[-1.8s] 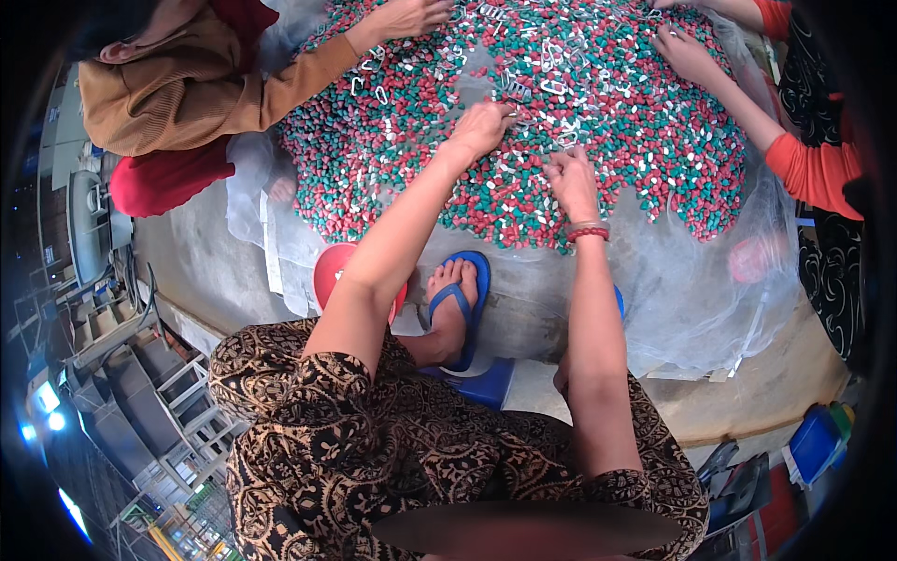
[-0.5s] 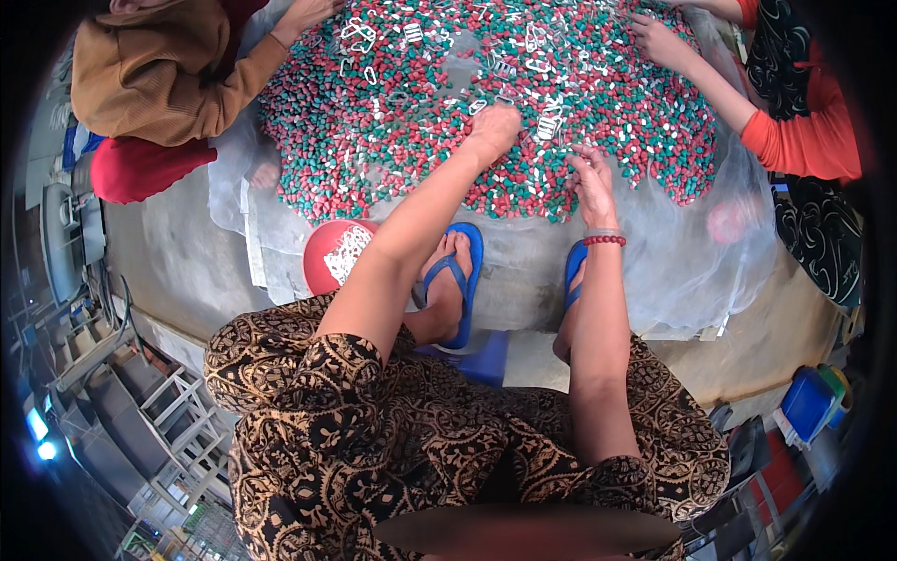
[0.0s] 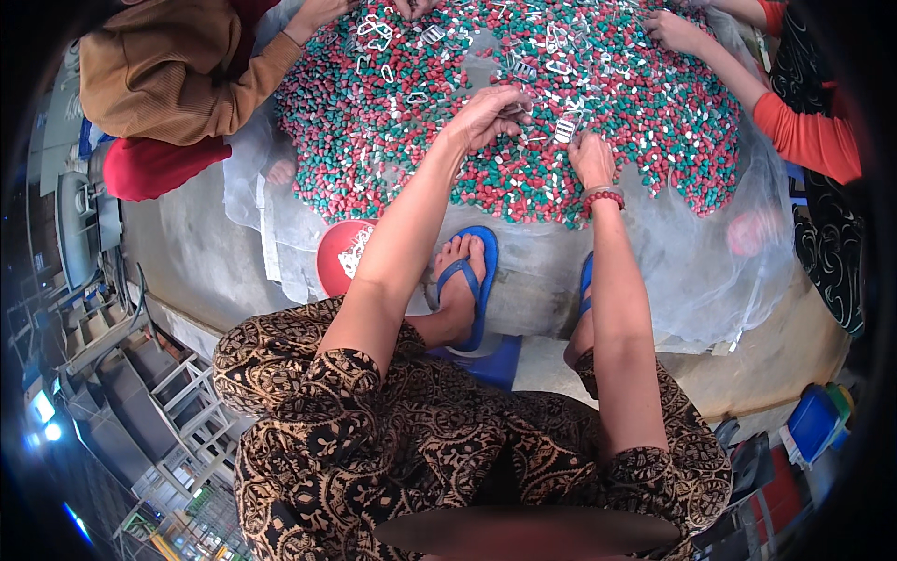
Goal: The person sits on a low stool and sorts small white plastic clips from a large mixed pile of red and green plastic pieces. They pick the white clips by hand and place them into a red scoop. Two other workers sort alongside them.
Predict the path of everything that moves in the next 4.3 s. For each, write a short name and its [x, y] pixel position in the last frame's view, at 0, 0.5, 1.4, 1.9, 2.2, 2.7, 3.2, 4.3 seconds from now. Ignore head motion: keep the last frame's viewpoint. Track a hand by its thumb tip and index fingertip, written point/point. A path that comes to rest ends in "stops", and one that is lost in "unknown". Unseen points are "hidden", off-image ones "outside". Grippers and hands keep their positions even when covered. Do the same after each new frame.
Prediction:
bunch of white plastic clips: [616, 176] [631, 186] [633, 197] [633, 209] [603, 186] [599, 197] [582, 194] [628, 208]
left hand: [526, 94]/[528, 102] [549, 120]/[535, 113] [536, 89]/[537, 82] [513, 118]/[519, 109] [536, 129]/[545, 123] [551, 151]/[545, 141] [529, 140]/[528, 125] [533, 96]/[525, 85]
right hand: [571, 144]/[579, 140] [638, 166]/[632, 170] [647, 177]/[639, 195] [642, 190]/[637, 169] [623, 171]/[600, 150] [606, 177]/[597, 161] [588, 170]/[578, 159] [638, 183]/[632, 180]

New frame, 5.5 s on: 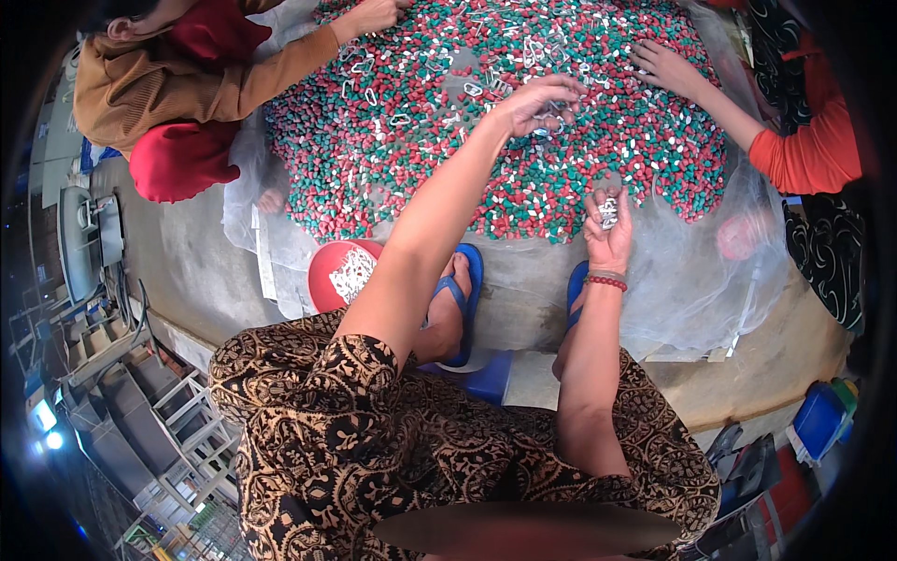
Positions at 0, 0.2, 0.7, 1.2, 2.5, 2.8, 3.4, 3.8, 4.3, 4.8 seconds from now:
bunch of white plastic clips: [607, 212] [606, 212] [611, 208] [574, 211] [548, 142] [553, 165] [587, 165] [579, 163] [570, 68] [522, 149]
left hand: [576, 95]/[576, 100] [553, 133]/[550, 130] [514, 93]/[515, 105] [417, 121]/[402, 110] [510, 123]/[521, 107] [478, 116]/[489, 111] [512, 123]/[520, 104] [477, 108]/[476, 100] [449, 98]/[458, 83] [486, 84]/[489, 68]
right hand: [627, 192]/[613, 194] [623, 192]/[610, 192] [634, 187]/[621, 184] [600, 193]/[582, 176] [547, 144]/[557, 123] [557, 161]/[554, 148] [584, 140]/[577, 125] [583, 139]/[566, 130] [551, 70]/[567, 57] [500, 146]/[504, 140]

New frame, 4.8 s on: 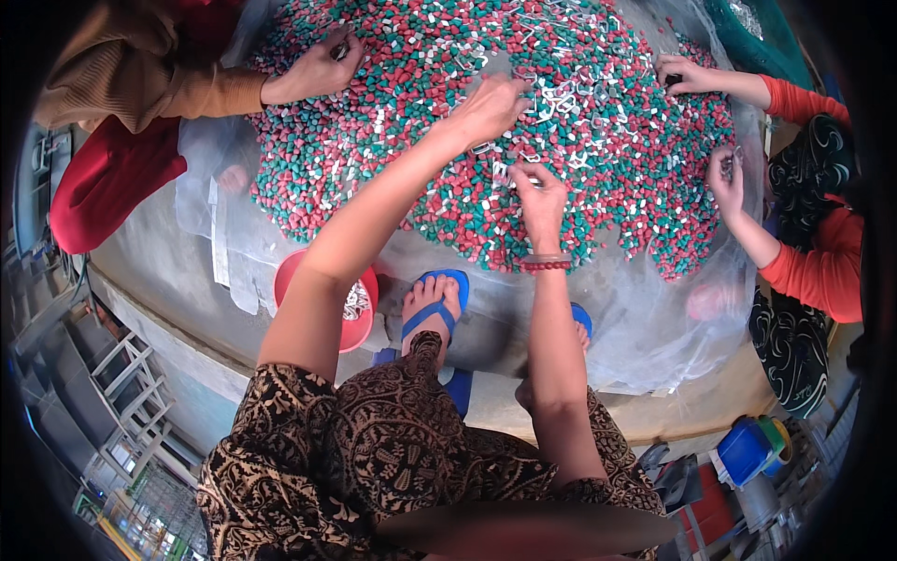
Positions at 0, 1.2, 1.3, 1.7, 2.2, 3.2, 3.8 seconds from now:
bunch of white plastic clips: [535, 181] [553, 175] [547, 132] [551, 154] [588, 173] [596, 224] [570, 227]
left hand: [519, 101]/[526, 84] [492, 117]/[484, 95] [499, 123]/[492, 108] [512, 107]/[506, 86] [577, 91]/[563, 81] [613, 98]/[614, 97] [602, 161]/[587, 153]
right hand: [514, 171]/[517, 165] [541, 152]/[543, 144] [526, 132]/[542, 127] [534, 151]/[549, 156] [572, 171]/[577, 157] [612, 213]/[605, 191] [596, 226]/[584, 183]

